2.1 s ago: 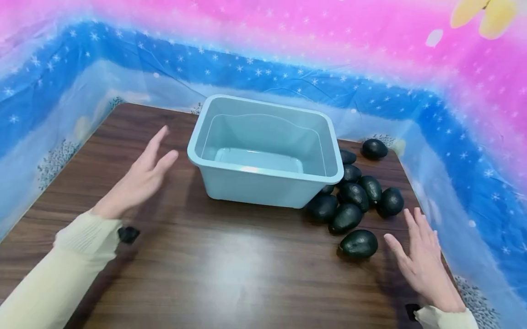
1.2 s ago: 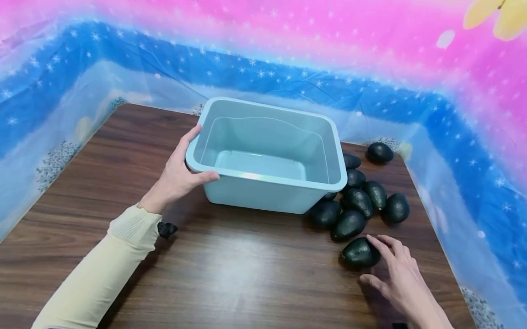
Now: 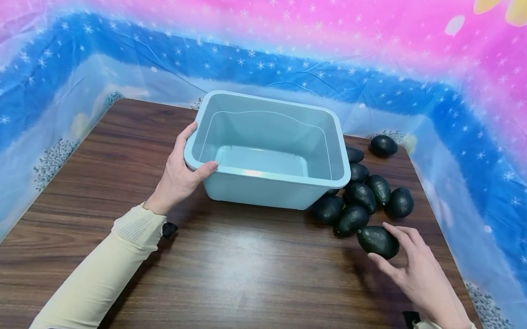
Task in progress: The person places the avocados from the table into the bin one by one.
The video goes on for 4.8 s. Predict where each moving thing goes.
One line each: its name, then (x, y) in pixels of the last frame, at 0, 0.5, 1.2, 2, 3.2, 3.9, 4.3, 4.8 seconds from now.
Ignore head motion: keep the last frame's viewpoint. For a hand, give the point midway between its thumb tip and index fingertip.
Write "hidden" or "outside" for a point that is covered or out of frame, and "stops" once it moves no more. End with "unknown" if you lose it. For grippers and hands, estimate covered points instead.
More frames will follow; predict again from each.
dark green avocado: (378, 241) (401, 211) (389, 155) (334, 146) (312, 154) (294, 176) stops
right hand: (365, 236) (387, 207) (377, 155) (325, 148) (303, 154) (306, 151) (315, 148) (348, 138)

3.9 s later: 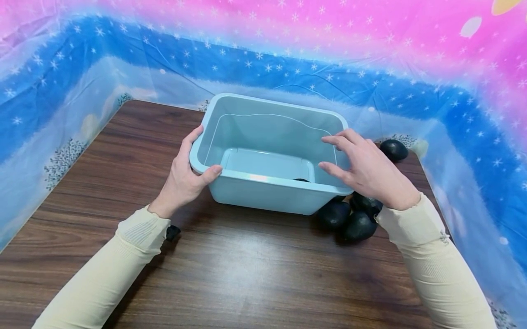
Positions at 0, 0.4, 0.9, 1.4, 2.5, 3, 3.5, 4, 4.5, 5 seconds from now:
dark green avocado: (409, 210) (409, 210) (409, 210) (409, 210) (409, 210) (409, 210) (418, 205) (416, 204) (416, 204) (424, 205)
right hand: (314, 155) (323, 152) (357, 143) (373, 148) (381, 178) (395, 187) (402, 197) (397, 195) (399, 197) (403, 194)

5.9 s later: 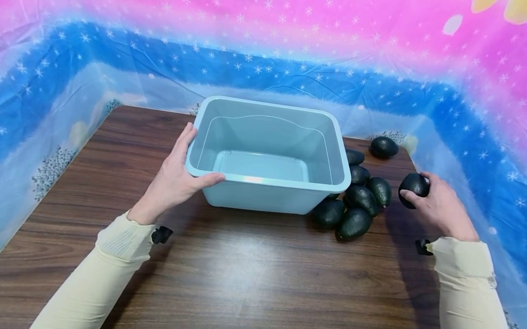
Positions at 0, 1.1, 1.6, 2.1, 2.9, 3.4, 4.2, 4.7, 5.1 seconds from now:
dark green avocado: (414, 190) (397, 145) (373, 133) (342, 137) (321, 148) (317, 152) (288, 177) stops
right hand: (399, 178) (377, 136) (355, 126) (325, 133) (306, 147) (304, 148) (317, 140) (352, 125) (365, 129)

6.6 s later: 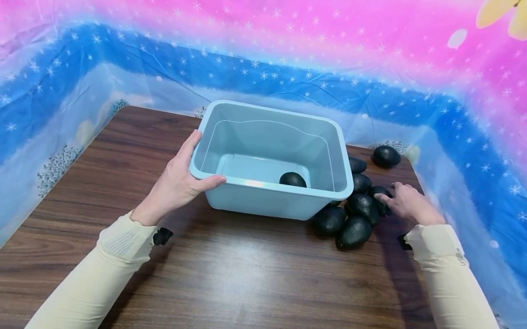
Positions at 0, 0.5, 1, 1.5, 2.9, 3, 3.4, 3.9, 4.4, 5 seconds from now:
dark green avocado: (381, 200) (380, 200) (380, 199) (380, 199) (391, 184) (390, 181) (391, 165) (387, 149) (380, 143) (361, 141)
right hand: (372, 188) (369, 189) (369, 190) (369, 190) (376, 175) (376, 172) (377, 158) (373, 143) (367, 136) (346, 135)

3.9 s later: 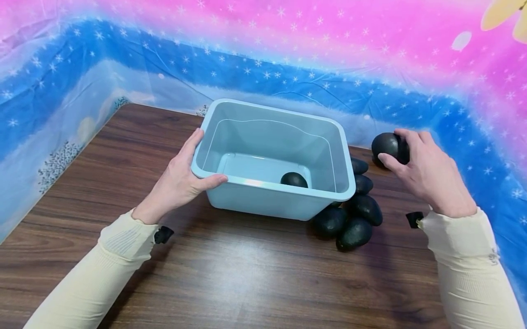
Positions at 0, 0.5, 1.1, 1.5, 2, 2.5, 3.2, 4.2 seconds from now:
dark green avocado: (390, 151) (384, 144) (366, 141) (353, 143) (344, 146) (337, 147) (293, 175) (293, 175)
right hand: (376, 144) (370, 137) (350, 136) (337, 138) (329, 141) (322, 143) (336, 141) (360, 138)

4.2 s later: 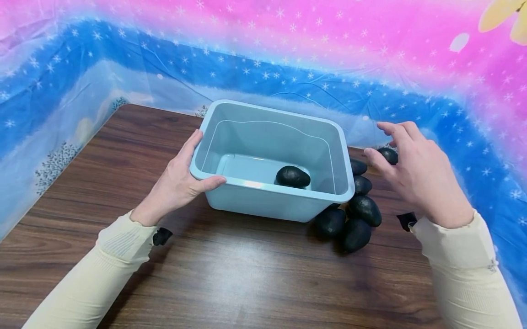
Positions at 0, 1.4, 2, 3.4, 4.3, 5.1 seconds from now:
dark green avocado: (365, 210) (365, 210) (365, 210) (369, 208) (391, 185) (397, 158)
right hand: (361, 138) (357, 177) (352, 193) (352, 197) (373, 174) (380, 149)

